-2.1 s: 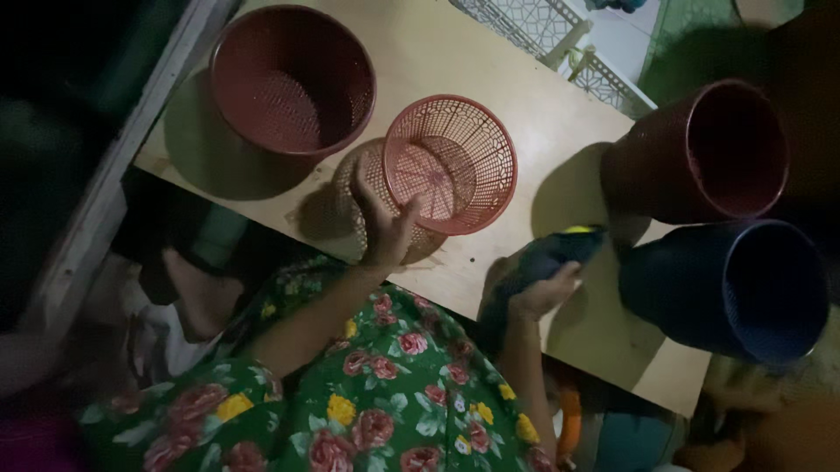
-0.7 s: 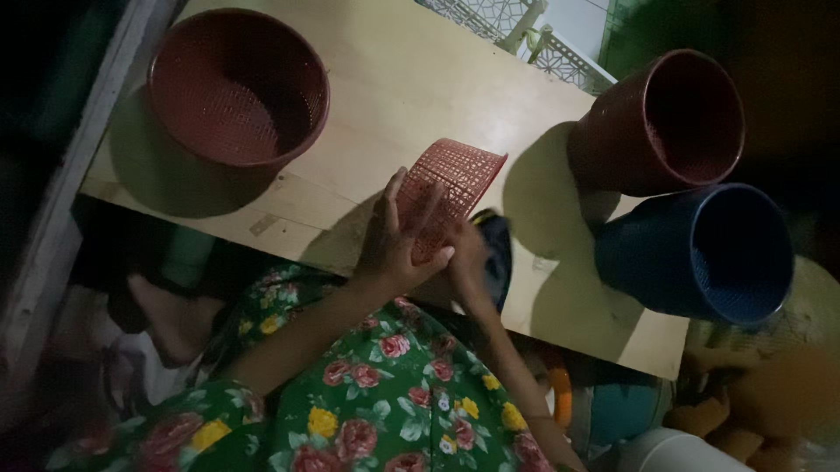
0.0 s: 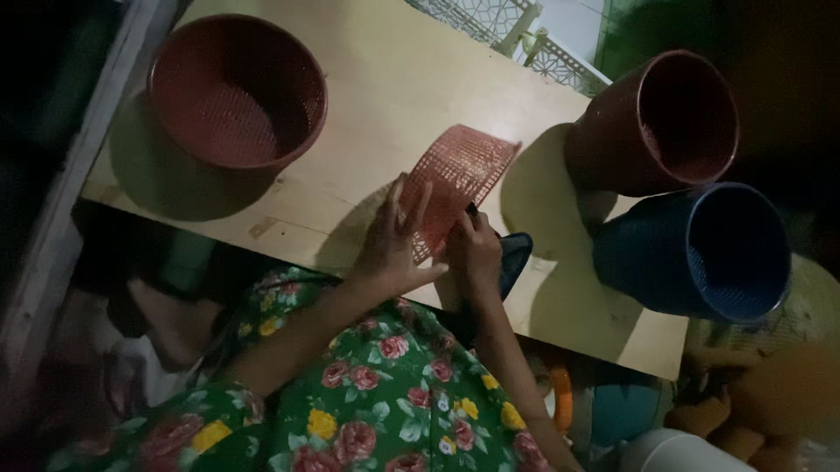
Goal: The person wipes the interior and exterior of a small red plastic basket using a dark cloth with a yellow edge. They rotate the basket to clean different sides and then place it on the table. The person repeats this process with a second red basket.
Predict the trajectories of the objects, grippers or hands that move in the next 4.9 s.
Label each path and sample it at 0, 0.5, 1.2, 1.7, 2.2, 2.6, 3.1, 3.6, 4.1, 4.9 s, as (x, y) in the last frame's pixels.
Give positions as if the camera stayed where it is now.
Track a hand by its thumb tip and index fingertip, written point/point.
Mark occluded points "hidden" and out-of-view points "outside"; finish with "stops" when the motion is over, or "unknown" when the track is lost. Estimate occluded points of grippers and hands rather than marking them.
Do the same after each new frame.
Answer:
small light-red mesh basket: (454, 187) (440, 185) (453, 185) (459, 211) (469, 208) (464, 209) (480, 204) (463, 207) (452, 202) (471, 205)
dark cloth with yellow edge: (504, 262) (474, 254) (480, 256) (508, 223) (470, 254) (520, 264) (499, 267) (514, 248) (469, 221) (490, 266)
left hand: (444, 266)/(421, 183) (436, 255)/(410, 174) (444, 255)/(413, 176) (442, 272)/(433, 182) (448, 264)/(424, 187) (440, 265)/(421, 181) (458, 280)/(447, 195) (446, 272)/(434, 179) (430, 251)/(406, 172) (454, 260)/(429, 180)
right hand: (456, 229)/(458, 207) (464, 242)/(453, 222) (439, 234)/(432, 221) (493, 227)/(493, 209) (431, 261)/(423, 245) (483, 236)/(486, 217) (448, 248)/(446, 240) (484, 235)/(490, 218) (483, 246)/(479, 234) (443, 263)/(438, 249)

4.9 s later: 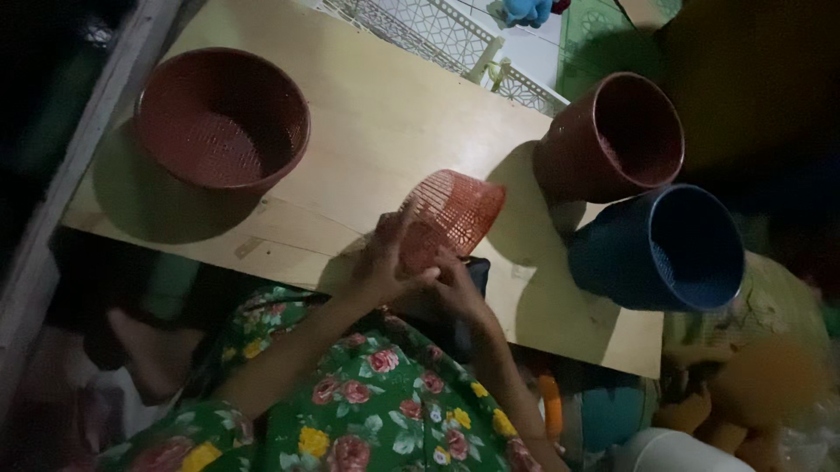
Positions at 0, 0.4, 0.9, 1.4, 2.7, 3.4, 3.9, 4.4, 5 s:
small light-red mesh basket: (449, 219) (445, 231) (458, 232) (456, 237) (444, 224) (439, 220) (442, 218) (466, 220) (439, 245)
dark cloth with yellow edge: (472, 278) (489, 213) (483, 290) (505, 293) (507, 256) (476, 248) (455, 284) (474, 295) (548, 271)
left hand: (436, 273)/(407, 197) (417, 271)/(402, 209) (434, 280)/(412, 205) (439, 284)/(414, 205) (422, 263)/(398, 189) (427, 274)/(406, 201) (431, 261)/(392, 193) (352, 199)/(354, 177) (388, 219)/(388, 218)
right hand: (427, 278)/(421, 265) (477, 228)/(479, 216) (430, 284)/(424, 267) (450, 249)/(454, 240) (473, 243)/(472, 231) (442, 255)/(445, 244) (420, 290)/(420, 272) (497, 287)/(502, 257) (573, 276)/(583, 277)

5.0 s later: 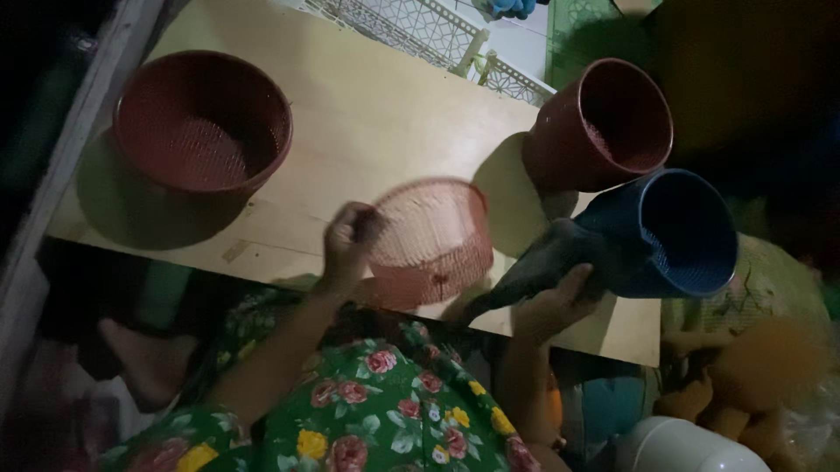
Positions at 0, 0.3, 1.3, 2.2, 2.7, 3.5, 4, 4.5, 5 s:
small light-red mesh basket: (430, 243) (423, 262) (421, 238) (444, 264) (409, 221) (407, 220) (406, 195) (434, 211) (374, 256)
dark cloth with yellow edge: (541, 265) (461, 248) (459, 241) (501, 235) (469, 270) (466, 263) (438, 271) (466, 266) (455, 276)
left hand: (378, 218)/(378, 218) (403, 236)/(395, 237) (390, 224)/(388, 215) (434, 268)/(440, 256) (372, 217)/(382, 203) (360, 223)/(384, 214) (349, 220)/(379, 214) (363, 230)/(391, 231) (304, 282)/(340, 277)
right hand: (565, 269)/(576, 269) (463, 267)/(460, 249) (454, 250)/(454, 234) (503, 249)/(501, 249) (497, 245)/(489, 256) (485, 246)/(480, 230) (430, 267)/(437, 250) (469, 267)/(482, 246) (482, 245)/(480, 235)

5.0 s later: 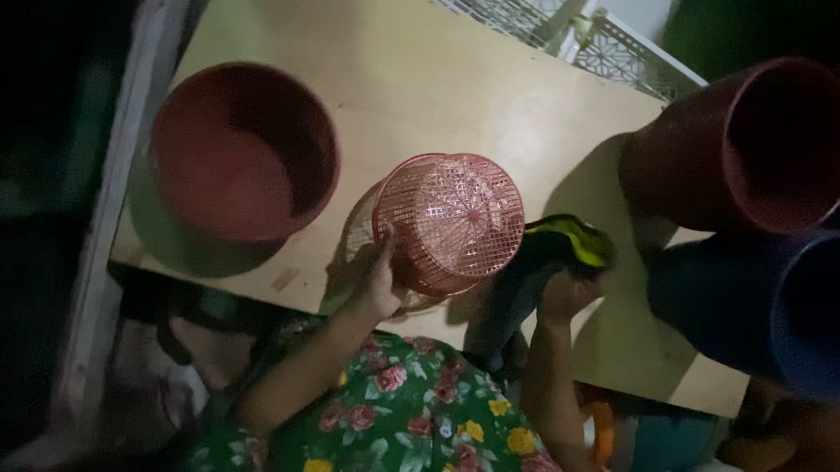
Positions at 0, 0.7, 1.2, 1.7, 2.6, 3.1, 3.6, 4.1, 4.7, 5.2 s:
small light-red mesh basket: (449, 223) (490, 222) (487, 194) (487, 194) (487, 194) (487, 194) (427, 212) (442, 211) (447, 234) (443, 216)
dark cloth with yellow edge: (535, 270) (543, 288) (526, 269) (535, 274) (540, 270) (520, 262) (489, 269) (550, 299) (553, 278) (553, 289)
left hand: (383, 234)/(415, 237) (494, 204)/(482, 164) (573, 46)/outside (583, 57)/(575, 17) (582, 59)/(576, 7) (497, 93)/(504, 67) (401, 205)/(397, 166) (406, 204)/(418, 180) (422, 240)/(440, 210) (420, 230)/(432, 202)
right hand: (576, 247)/(576, 235) (578, 260)/(572, 244) (550, 249)/(544, 241) (562, 247)/(558, 239) (572, 236)/(568, 228) (552, 231)/(547, 227) (501, 245)/(502, 240) (573, 288)/(579, 278) (521, 280)/(569, 266) (583, 279)/(585, 275)

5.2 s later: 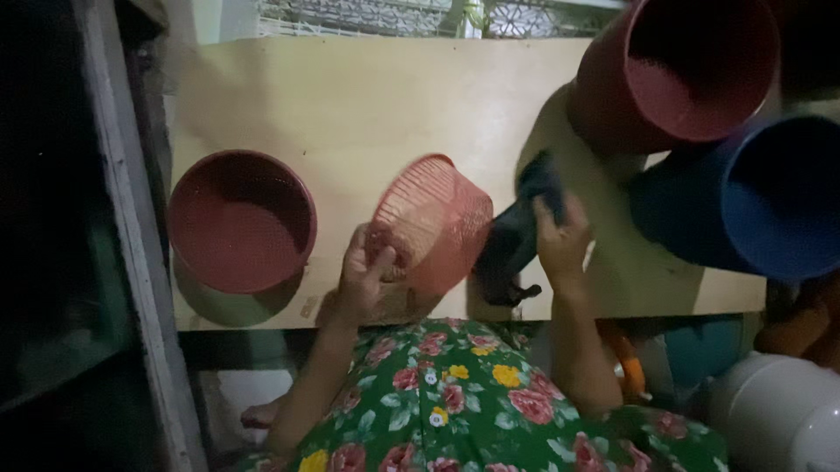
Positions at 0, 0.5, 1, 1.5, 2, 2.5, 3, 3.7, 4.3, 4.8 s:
small light-red mesh basket: (430, 226) (424, 222) (424, 225) (440, 232) (402, 224) (416, 223) (410, 217) (451, 234) (408, 207) (412, 211)
dark cloth with yellow edge: (520, 226) (495, 200) (478, 218) (552, 201) (500, 209) (468, 193) (463, 202) (445, 230) (510, 205) (493, 212)
left hand: (393, 249)/(390, 226) (382, 240)/(386, 216) (389, 241)/(395, 217) (411, 262)/(398, 233) (346, 237)/(352, 225) (361, 235)/(377, 218) (374, 241)/(389, 227) (421, 261)/(421, 234) (361, 231)/(358, 210) (358, 236)/(376, 217)
right hand: (534, 204)/(537, 200) (513, 215)/(503, 185) (467, 243)/(475, 223) (533, 215)/(532, 199) (516, 200)/(515, 212) (497, 211)/(489, 192) (460, 230)/(459, 208) (452, 243)/(453, 226) (494, 212)/(490, 206) (499, 227)/(503, 215)

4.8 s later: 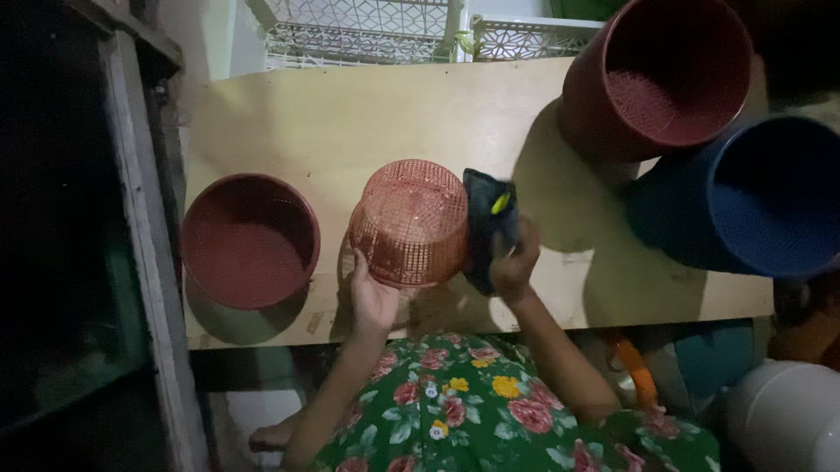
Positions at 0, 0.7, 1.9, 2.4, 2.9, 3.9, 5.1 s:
small light-red mesh basket: (411, 223) (405, 222) (425, 271) (441, 232) (438, 235) (477, 151) (390, 191)
dark cloth with yellow edge: (488, 223) (519, 209) (467, 232) (525, 217) (477, 226) (551, 195) (482, 225)
left hand: (356, 249)/(374, 230) (379, 261)/(376, 230) (444, 322)/(435, 282) (406, 243)/(415, 220) (394, 237)/(405, 219) (415, 160)/(436, 144) (326, 254)/(342, 245)
right hand: (495, 237)/(498, 225) (536, 219)/(536, 208) (479, 235)/(477, 231) (514, 235)/(533, 219) (501, 236)/(480, 204) (535, 205)/(548, 175) (488, 234)/(500, 221)

